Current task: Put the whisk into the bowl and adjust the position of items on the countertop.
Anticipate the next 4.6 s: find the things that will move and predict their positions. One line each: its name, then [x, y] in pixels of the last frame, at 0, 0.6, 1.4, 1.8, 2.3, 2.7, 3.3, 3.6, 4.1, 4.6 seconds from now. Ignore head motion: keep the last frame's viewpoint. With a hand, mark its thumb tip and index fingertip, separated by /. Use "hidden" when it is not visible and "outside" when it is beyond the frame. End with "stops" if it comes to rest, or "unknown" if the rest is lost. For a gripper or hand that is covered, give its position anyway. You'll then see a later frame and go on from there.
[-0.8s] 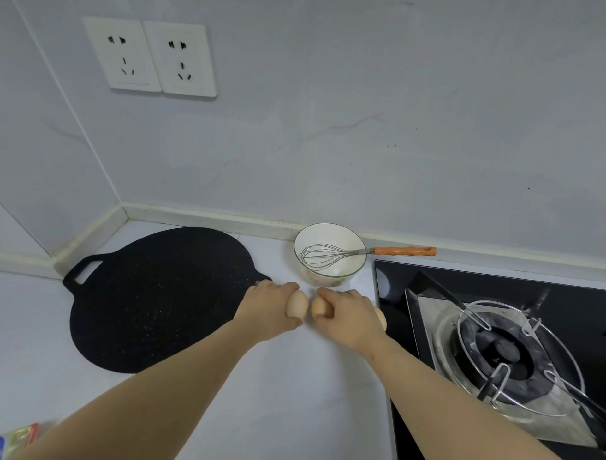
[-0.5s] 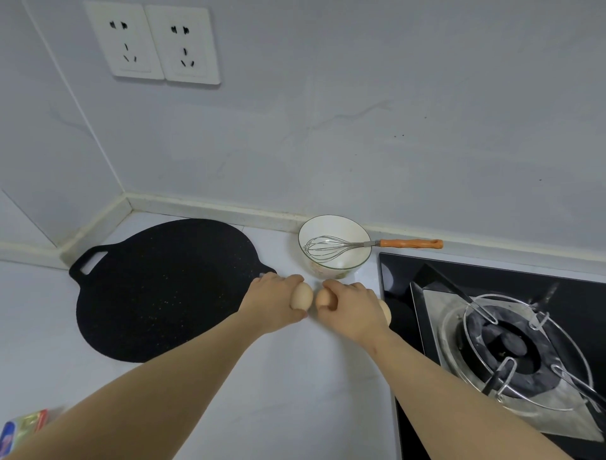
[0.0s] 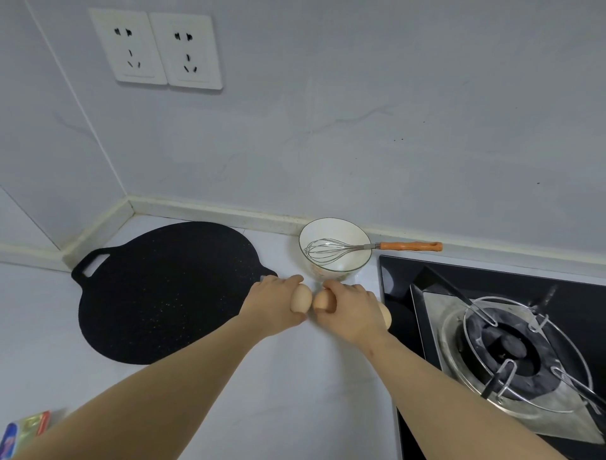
small blue and gold butter packet: hidden outside outside outside outside outside outside [138, 428] [288, 371] [303, 359]
small blue and gold butter packet: [24, 433] [24, 433] [24, 433] [23, 448] outside [85, 443] [153, 434] [218, 412] [333, 381] [339, 365]
left hand: [306, 308]/[302, 270] [238, 336]/[232, 294] outside outside outside outside outside/[70, 426] [159, 426]/[156, 382] [298, 378]/[293, 342] [313, 365]/[310, 331]
right hand: [315, 305]/[324, 294] [256, 343]/[258, 312] outside/[37, 404] [30, 454]/outside outside/[4, 440] outside/[74, 427] outside/[148, 428] [200, 441]/[215, 400] [325, 399]/[336, 375] [332, 385]/[337, 352]

